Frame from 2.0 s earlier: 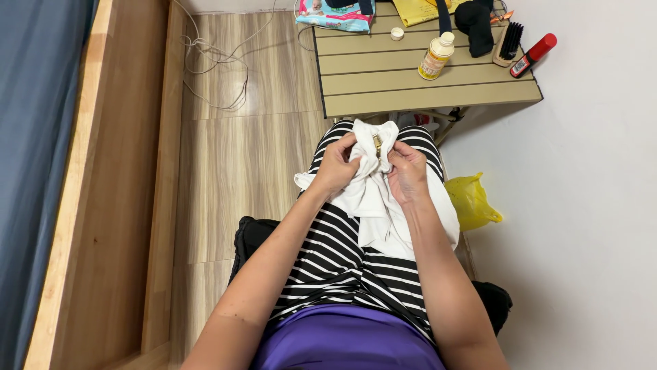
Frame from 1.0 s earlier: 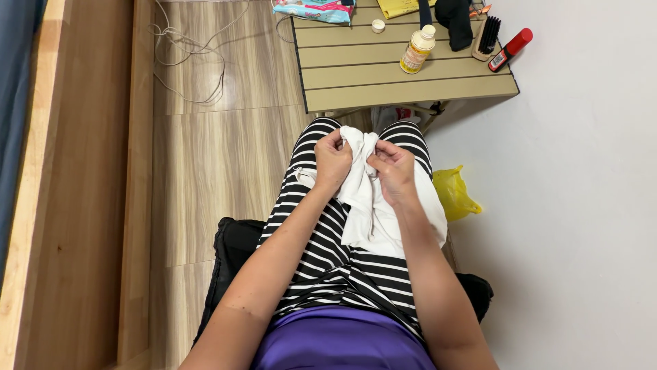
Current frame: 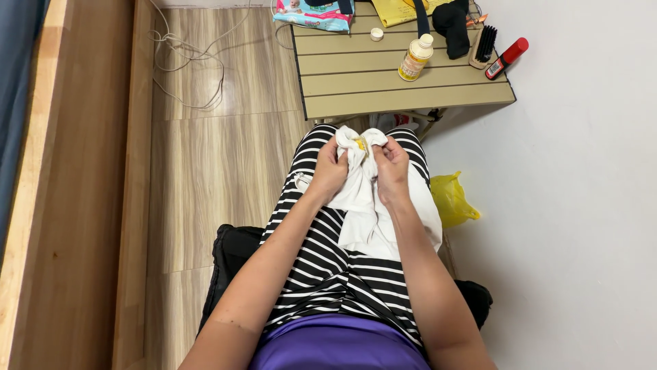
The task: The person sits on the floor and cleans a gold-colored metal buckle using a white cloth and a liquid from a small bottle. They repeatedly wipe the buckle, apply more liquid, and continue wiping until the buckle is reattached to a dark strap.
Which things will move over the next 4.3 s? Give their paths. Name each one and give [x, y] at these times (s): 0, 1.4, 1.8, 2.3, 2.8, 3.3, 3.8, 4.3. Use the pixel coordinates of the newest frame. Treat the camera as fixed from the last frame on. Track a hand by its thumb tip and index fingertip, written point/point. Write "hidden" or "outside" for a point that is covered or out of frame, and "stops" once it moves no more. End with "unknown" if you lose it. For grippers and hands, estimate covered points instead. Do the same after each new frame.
left hand: [352, 149]/[356, 134] [352, 150]/[358, 146] [353, 157]/[355, 148] [355, 157]/[365, 146] [361, 149]/[359, 158] [360, 161]/[361, 147] [353, 154]/[359, 147] [356, 162]/[357, 153]
right hand: [374, 144]/[369, 141] [366, 154]/[359, 151] [371, 151]/[367, 145] [374, 153]/[374, 142] [365, 158]/[362, 151] [372, 155]/[374, 144] [367, 156]/[365, 148] [366, 159]/[367, 145]

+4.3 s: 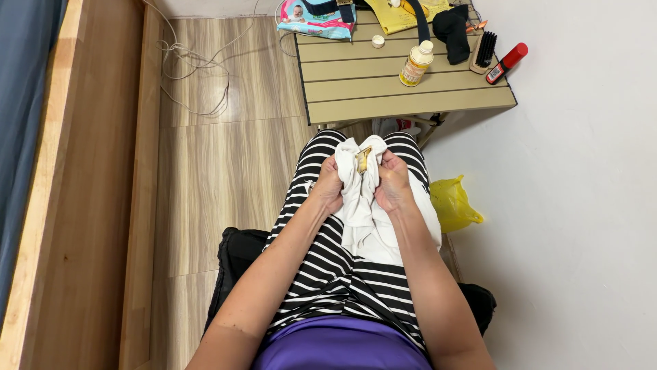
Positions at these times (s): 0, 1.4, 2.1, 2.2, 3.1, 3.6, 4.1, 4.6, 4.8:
gold metal buckle: [362, 159] [379, 157] [370, 149] [361, 151] [361, 151] [367, 156] [374, 162] [383, 153] [382, 152]
left hand: [357, 165]/[358, 156] [368, 177]/[371, 166] [361, 176]/[355, 152] [354, 166]/[350, 146] [347, 153]/[350, 144] [350, 150]/[348, 161] [355, 155]/[360, 149] [367, 174]/[372, 156] [368, 172]/[372, 155]
right hand: [367, 162]/[368, 148] [377, 164]/[373, 153] [371, 162]/[370, 148] [363, 165]/[364, 153] [381, 155]/[381, 149] [363, 170]/[365, 160] [383, 166]/[378, 163] [389, 165]/[388, 162] [386, 165]/[388, 163]

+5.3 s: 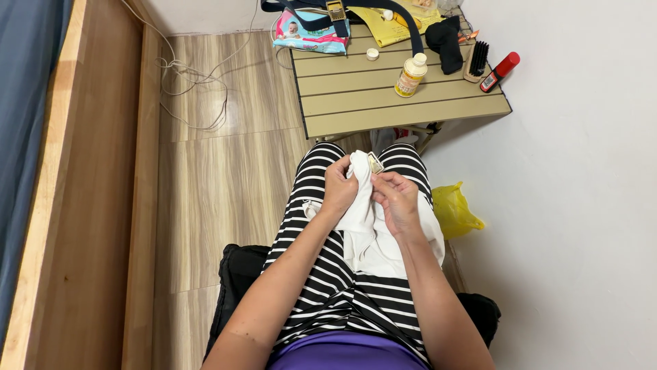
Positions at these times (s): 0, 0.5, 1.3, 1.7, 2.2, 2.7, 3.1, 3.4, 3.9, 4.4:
white cloth: [370, 222] [374, 220] [374, 220] [376, 220] [372, 220] [352, 200] [352, 203] [350, 208] [351, 220] [364, 211]
gold metal buckle: [375, 164] [390, 164] [376, 172] [380, 173] [375, 170] [387, 169] [383, 182] [365, 165] [354, 169] [376, 162]
left hand: [362, 167]/[367, 160] [358, 177]/[367, 166] [367, 179]/[368, 169] [369, 179]/[370, 169] [364, 180]/[367, 172] [334, 183]/[340, 170] [344, 190]/[342, 166] [351, 174]/[361, 166] [343, 168]/[358, 169] [339, 167]/[355, 158]
right hand: [375, 178]/[375, 178] [399, 162]/[390, 155] [382, 180]/[380, 168] [384, 177]/[381, 168] [377, 168]/[375, 167] [395, 161]/[393, 158] [375, 182]/[378, 168] [357, 171]/[365, 164] [352, 168]/[361, 163] [369, 161]/[377, 156]

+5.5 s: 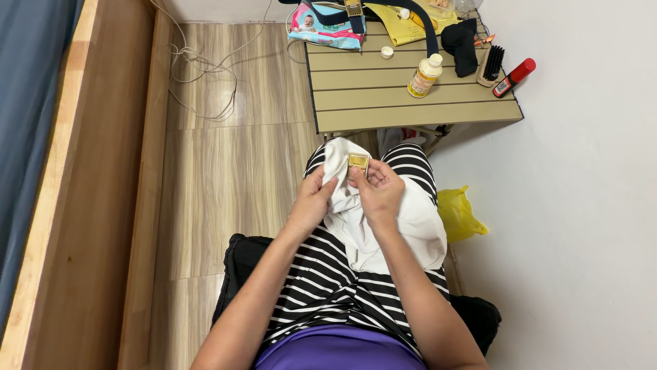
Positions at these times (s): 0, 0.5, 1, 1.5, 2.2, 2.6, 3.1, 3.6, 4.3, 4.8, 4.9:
white cloth: [357, 216] [362, 212] [363, 216] [367, 215] [370, 217] [357, 209] [348, 204] [347, 212] [356, 205] stops
gold metal buckle: [357, 166] [368, 158] [369, 161] [374, 168] [385, 165] [393, 173] [374, 174] [353, 177] [375, 175] stops
left hand: [336, 176]/[340, 162] [343, 181]/[348, 168] [346, 180]/[350, 163] [352, 185]/[360, 172] [349, 186]/[362, 178] [297, 164]/[324, 160] [303, 161]/[332, 153] [341, 174]/[352, 168] [332, 168]/[355, 163] [351, 178]/[365, 173] [360, 173]/[372, 176]
right hand: [353, 170]/[358, 162] [358, 170]/[360, 162] [371, 167]/[369, 150] [374, 168]/[375, 156] [378, 161]/[388, 147] [385, 181]/[403, 161] [370, 182]/[378, 160] [350, 178]/[349, 167] [375, 181]/[373, 169] [372, 181]/[372, 168] [369, 183]/[370, 172]

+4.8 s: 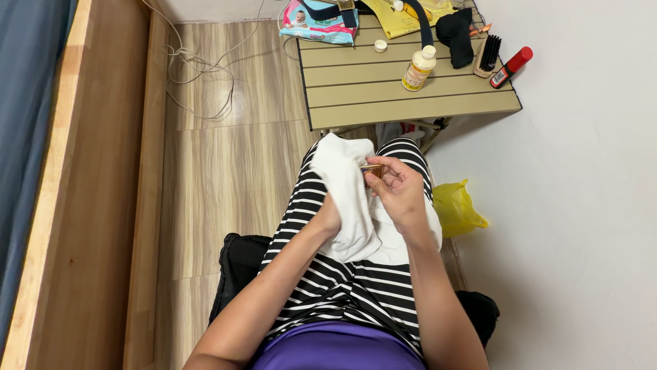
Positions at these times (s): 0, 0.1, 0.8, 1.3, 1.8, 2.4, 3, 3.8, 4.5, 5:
white cloth: [357, 203] [357, 200] [339, 194] [346, 197] [349, 197] [362, 197] [362, 201] [372, 204] [377, 203] [398, 202]
gold metal buckle: [373, 171] [374, 176] [342, 174] [349, 166] [353, 161] [389, 166] [384, 171] [393, 168] [400, 166] [415, 161]
left hand: [347, 175]/[362, 169] [356, 170]/[369, 173] [326, 151]/[351, 155] [325, 156]/[351, 154] [333, 154]/[353, 157] [334, 155]/[367, 155] [358, 163]/[367, 158] [382, 170]/[379, 161] [384, 158]/[383, 152] [407, 171]/[408, 157]
right hand: [368, 177]/[367, 164] [365, 180]/[366, 169] [353, 194]/[348, 168] [357, 191]/[349, 167] [359, 184]/[350, 166] [396, 164]/[385, 165] [389, 175]/[383, 165] [393, 174]/[389, 166] [398, 172]/[399, 157] [423, 171]/[416, 162]

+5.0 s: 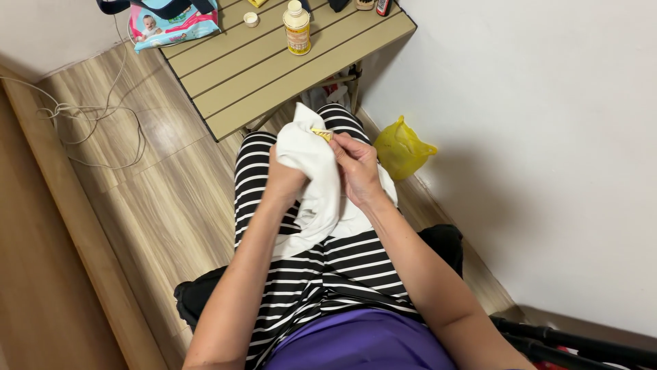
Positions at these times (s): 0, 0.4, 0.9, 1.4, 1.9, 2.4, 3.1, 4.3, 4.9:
white cloth: [322, 183] [334, 188] [328, 189] [307, 186] [313, 189] [315, 192] [322, 197] [256, 87] [230, 56]
gold metal buckle: [322, 136] [340, 135] [329, 138] [345, 143] [350, 149] [321, 148] [346, 115] outside outside
left hand: [318, 149]/[315, 135] [326, 143]/[327, 138] [316, 146]/[314, 143] [271, 153]/[299, 144] [319, 160]/[328, 147] [300, 147]/[307, 141] [292, 170]/[304, 157] outside [211, 8]/outside
right hand: [334, 142]/[325, 136] [343, 155]/[338, 137] [334, 151]/[334, 142] [345, 148]/[341, 138] [347, 156]/[337, 145] [343, 144]/[312, 153] [357, 121]/[354, 114] [243, 51]/[242, 39] [274, 15]/outside

